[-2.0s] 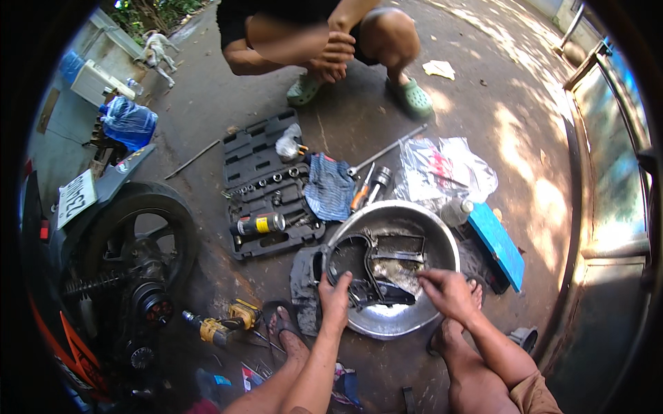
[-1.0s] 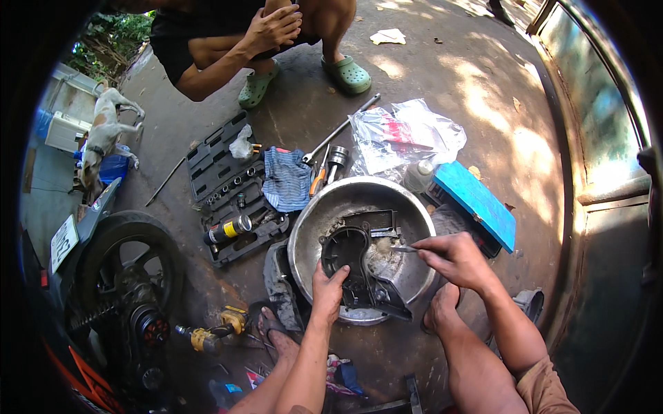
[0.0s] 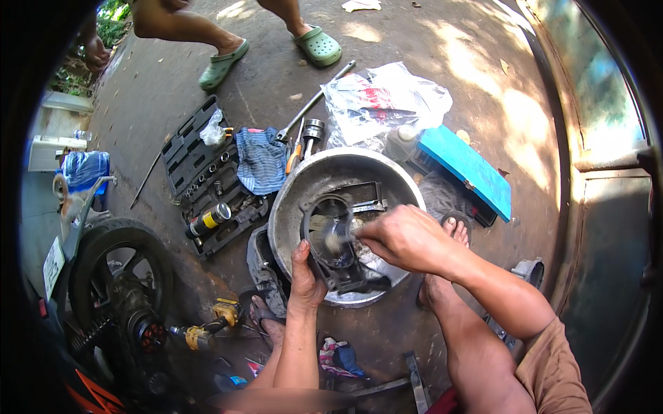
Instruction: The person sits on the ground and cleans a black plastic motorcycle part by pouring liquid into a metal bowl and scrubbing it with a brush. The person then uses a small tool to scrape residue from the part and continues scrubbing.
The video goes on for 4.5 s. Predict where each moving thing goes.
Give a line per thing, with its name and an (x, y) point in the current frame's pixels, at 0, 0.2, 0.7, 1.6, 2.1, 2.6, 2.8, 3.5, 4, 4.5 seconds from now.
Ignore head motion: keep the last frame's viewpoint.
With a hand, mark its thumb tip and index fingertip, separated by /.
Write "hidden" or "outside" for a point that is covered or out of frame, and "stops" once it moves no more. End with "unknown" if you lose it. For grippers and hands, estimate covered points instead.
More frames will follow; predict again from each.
black plastic motorcycle cover: (336, 245) (324, 245) (320, 247) (322, 265) (327, 271) (325, 274) (328, 275) (329, 279) (325, 278) (322, 279)
small cleaning brush: (343, 240) (331, 253) (344, 257) (326, 244) (325, 257) (334, 243) (326, 244) (330, 252) (344, 237) (335, 244)
left hand: (298, 240)/(323, 226) (292, 234)/(317, 224) (290, 232)/(314, 224) (290, 246)/(314, 239) (292, 251)/(321, 245) (287, 255)/(318, 249) (291, 254)/(321, 247) (299, 251)/(323, 249) stops
right hand: (370, 241)/(369, 236) (357, 254)/(362, 253) (369, 268)/(371, 265) (356, 253)/(349, 246) (342, 263)/(341, 257) (360, 250)/(364, 249) (348, 248)/(352, 243) (353, 252)/(357, 250) (357, 242)/(362, 242) (357, 241)/(360, 240)

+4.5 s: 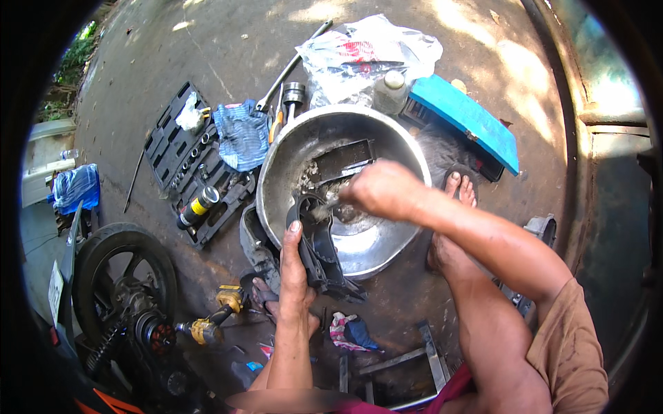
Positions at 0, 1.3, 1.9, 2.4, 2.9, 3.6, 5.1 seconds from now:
black plastic motorcycle cover: (319, 248) (318, 252) (317, 257) (325, 259) (328, 267) (338, 266) (313, 199)
small cleaning brush: (328, 208) (330, 211) (345, 212) (337, 225) (348, 208) (337, 230) (363, 208)
left hand: (291, 223)/(313, 219) (296, 231)/(310, 223) (290, 232)/(316, 228) (289, 229)/(324, 229) (292, 231)/(327, 231) (294, 235)/(333, 233) (324, 178)/(275, 193)
right hand: (353, 202)/(356, 201) (365, 203)/(373, 206) (374, 200)/(380, 197) (365, 207)/(377, 204) (369, 212)/(361, 208) (371, 216)/(358, 211) (381, 215)/(373, 207)

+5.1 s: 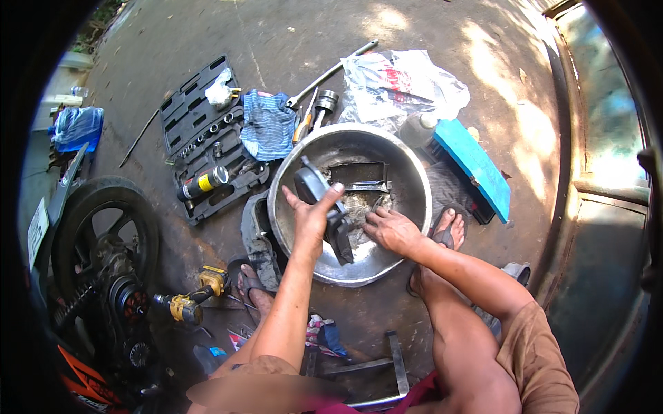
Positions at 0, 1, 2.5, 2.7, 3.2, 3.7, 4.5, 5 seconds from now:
black plastic motorcycle cover: (323, 204) (371, 215) (354, 204) (358, 212) (334, 212) (319, 198) (323, 206) (324, 207)
small cleaning brush: (363, 223) (395, 198) (378, 228) (384, 201) (368, 259) (373, 253) (372, 238) (370, 235)
left hand: (341, 188)/(286, 190) (382, 248)/(357, 188) (375, 243)/(333, 177) (376, 231)/(323, 180) (342, 195)/(291, 198) (316, 176)/(268, 200) (305, 186)/(282, 220) (319, 191)/(269, 222)
right hand: (377, 232)/(372, 224) (420, 202)/(420, 199) (412, 231)/(406, 228) (412, 222)/(411, 217) (393, 252)/(386, 244) (402, 265)/(396, 257) (400, 264)/(394, 249) (386, 248)/(388, 242)

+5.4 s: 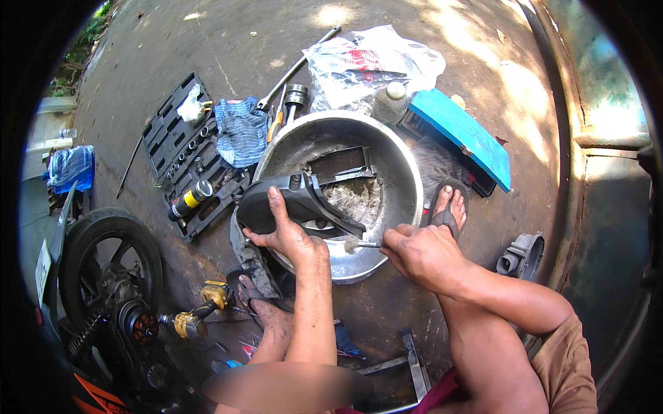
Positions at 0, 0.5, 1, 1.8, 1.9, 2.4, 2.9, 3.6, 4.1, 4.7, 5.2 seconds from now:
black plastic motorcycle cover: (292, 204) (299, 203) (321, 196) (301, 245) (306, 254) (327, 224) (253, 181) (205, 216) (187, 171) (191, 172) (91, 367)
small cleaning brush: (362, 244) (342, 205) (333, 218) (351, 223) stops
left hand: (279, 189)/(247, 221) (297, 189)/(255, 216) (294, 207)/(276, 195) (242, 236)/(303, 205) (244, 239)/(308, 209) (208, 197)/(278, 148) (120, 143)/(215, 82) (61, 193)/(123, 125) (47, 141)/(108, 90) (117, 188)/(187, 114) unknown
right hand: (386, 248)/(390, 243) (382, 231)/(380, 227) (368, 225)/(368, 218) (407, 211)/(405, 196) (419, 193)/(418, 177) (434, 65)/(427, 61) unknown

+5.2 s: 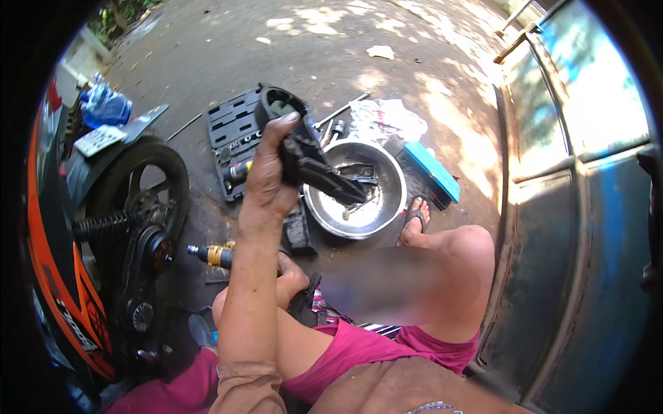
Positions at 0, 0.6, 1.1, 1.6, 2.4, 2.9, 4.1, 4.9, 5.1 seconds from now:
black plastic motorcycle cover: (298, 145) (316, 158) (314, 165) (347, 163) (392, 162) (416, 122) (470, 170) (479, 171) (484, 175)
air blow gun with hose: hidden (533, 336) (598, 147) (507, 136) (478, 194) (468, 192) (497, 204) (529, 219) (529, 214)
left hand: (295, 116)/(302, 118) (284, 151)/(315, 144) (285, 157)/(306, 155) (390, 153)/(394, 151) (388, 163)/(393, 162) (421, 123)/(423, 122) (477, 167)/(469, 153) (476, 155)/(481, 165) (481, 159)/(485, 168)
right hand: (503, 354)/(504, 345) (531, 339)/(523, 338) (590, 143)/(589, 131) (498, 152)/(506, 135) (470, 199)/(467, 190) (463, 199)/(468, 191) (493, 207)/(491, 205) (523, 213)/(524, 206) (523, 207)/(524, 201)

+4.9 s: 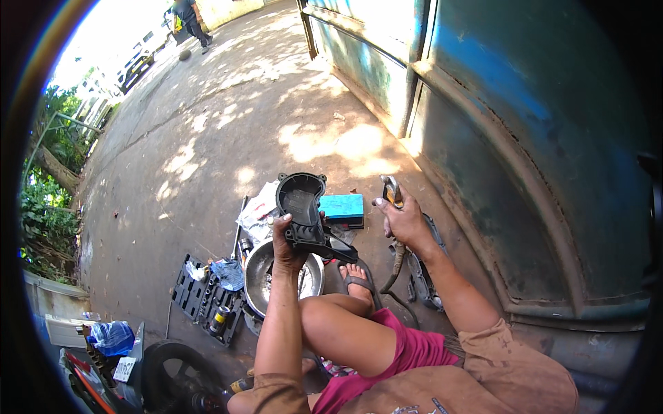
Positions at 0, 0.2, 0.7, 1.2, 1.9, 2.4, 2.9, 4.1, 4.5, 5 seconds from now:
black plastic motorcycle cover: (307, 215) (309, 217) (302, 221) (306, 222) (303, 226) (258, 250) (226, 287) (261, 283) stops
air blow gun with hose: (392, 194) (388, 189) (366, 187) (359, 188) (371, 193) (376, 200) (342, 208) (293, 240) stops
left hand: (286, 215)/(311, 203) (285, 218)/(313, 204) (279, 227)/(309, 211) (281, 228)/(313, 212) (276, 231)/(311, 214) (234, 257)/(265, 233) (206, 297)/(229, 274) (238, 291)/(266, 276) (243, 289)/(266, 271) (238, 288)/(261, 272)
right hand: (375, 200)/(380, 186) (371, 195)/(375, 183) (350, 202)/(357, 186) (340, 203)/(350, 186) (348, 202)/(360, 188) (355, 205)/(367, 194) (328, 219)/(336, 198) (281, 261)/(281, 232) (276, 264)/(283, 233) (275, 258)/(280, 233)

